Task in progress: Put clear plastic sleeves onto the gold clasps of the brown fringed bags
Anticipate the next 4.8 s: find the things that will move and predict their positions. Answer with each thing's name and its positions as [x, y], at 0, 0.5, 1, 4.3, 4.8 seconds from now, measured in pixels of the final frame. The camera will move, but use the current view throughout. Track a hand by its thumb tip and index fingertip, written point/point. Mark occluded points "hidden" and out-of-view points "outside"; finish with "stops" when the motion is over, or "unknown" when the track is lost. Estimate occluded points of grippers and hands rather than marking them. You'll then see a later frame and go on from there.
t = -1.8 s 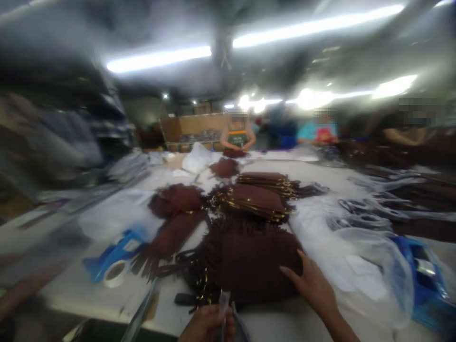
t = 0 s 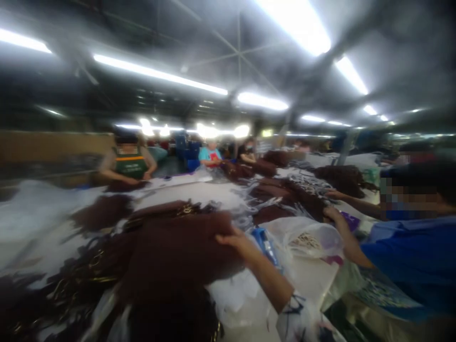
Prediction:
brown fringed bag: [182, 255] [278, 201] hidden hidden hidden
brown fringed bag: [164, 318] [164, 318] outside outside outside
right hand: [220, 238]/[217, 228] [259, 214]/[268, 208] [224, 256]/[224, 249] [258, 296]/[254, 294] [255, 280]/[256, 287]

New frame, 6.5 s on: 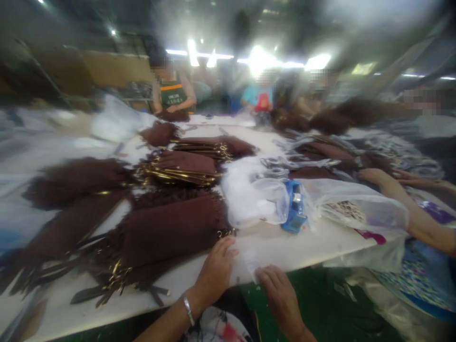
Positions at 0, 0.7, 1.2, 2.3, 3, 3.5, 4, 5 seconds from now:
brown fringed bag: [171, 230] [171, 230] [165, 230] [159, 237] stops
small clear plastic sleeve: [246, 262] [149, 319] outside [83, 340] outside outside outside [99, 340]
left hand: [229, 260]/[239, 254] [144, 328]/[140, 338] outside outside outside outside outside [101, 326]/[112, 325]
right hand: [266, 284]/[256, 277] [157, 308]/[159, 296] [137, 285]/[140, 282] [90, 302]/[112, 309] [92, 316]/[110, 302] [88, 316]/[108, 300] [82, 312]/[104, 302] [96, 311]/[112, 306]

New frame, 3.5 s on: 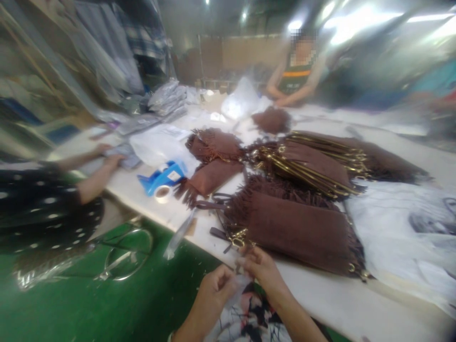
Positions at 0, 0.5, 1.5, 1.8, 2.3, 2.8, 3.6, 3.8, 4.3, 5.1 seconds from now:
small clear plastic sleeve: [240, 284] [227, 286] [242, 281] [245, 276] [249, 265] [250, 260] [254, 258] [254, 257] [255, 259] [255, 264]
left hand: [238, 281]/[234, 287] [227, 280]/[222, 287] [244, 272]/[244, 274] [248, 262]/[247, 267] [241, 252]/[245, 255] [247, 248]/[245, 248] [252, 244]/[252, 248] [254, 245]/[252, 250] [252, 249]/[254, 251] [254, 249]/[251, 251]
right hand: [240, 258]/[242, 253] [240, 254]/[242, 253] [244, 259]/[248, 261] [254, 267]/[253, 270] [259, 253]/[257, 264] [259, 248]/[257, 260] [258, 252]/[256, 258] [263, 255]/[257, 256] [261, 252]/[258, 253] [263, 251]/[259, 255]

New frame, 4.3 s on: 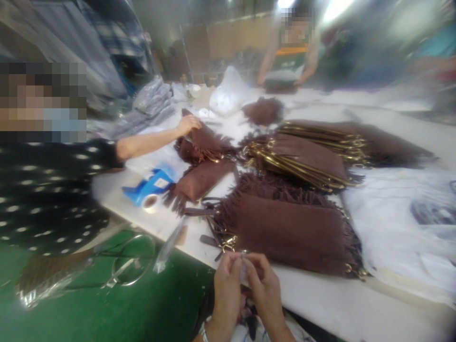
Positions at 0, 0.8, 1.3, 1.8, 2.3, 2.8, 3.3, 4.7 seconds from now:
small clear plastic sleeve: [243, 269] [243, 275] [244, 278] [247, 278] [247, 278] [244, 280] [247, 280] [245, 273]

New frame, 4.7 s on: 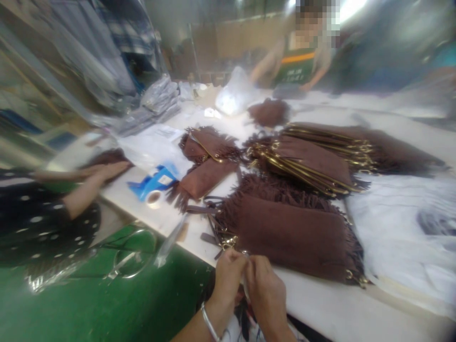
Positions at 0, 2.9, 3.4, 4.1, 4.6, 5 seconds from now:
right hand: [250, 266]/[246, 267] outside [248, 266]/[245, 271] [247, 259]/[241, 257] stops

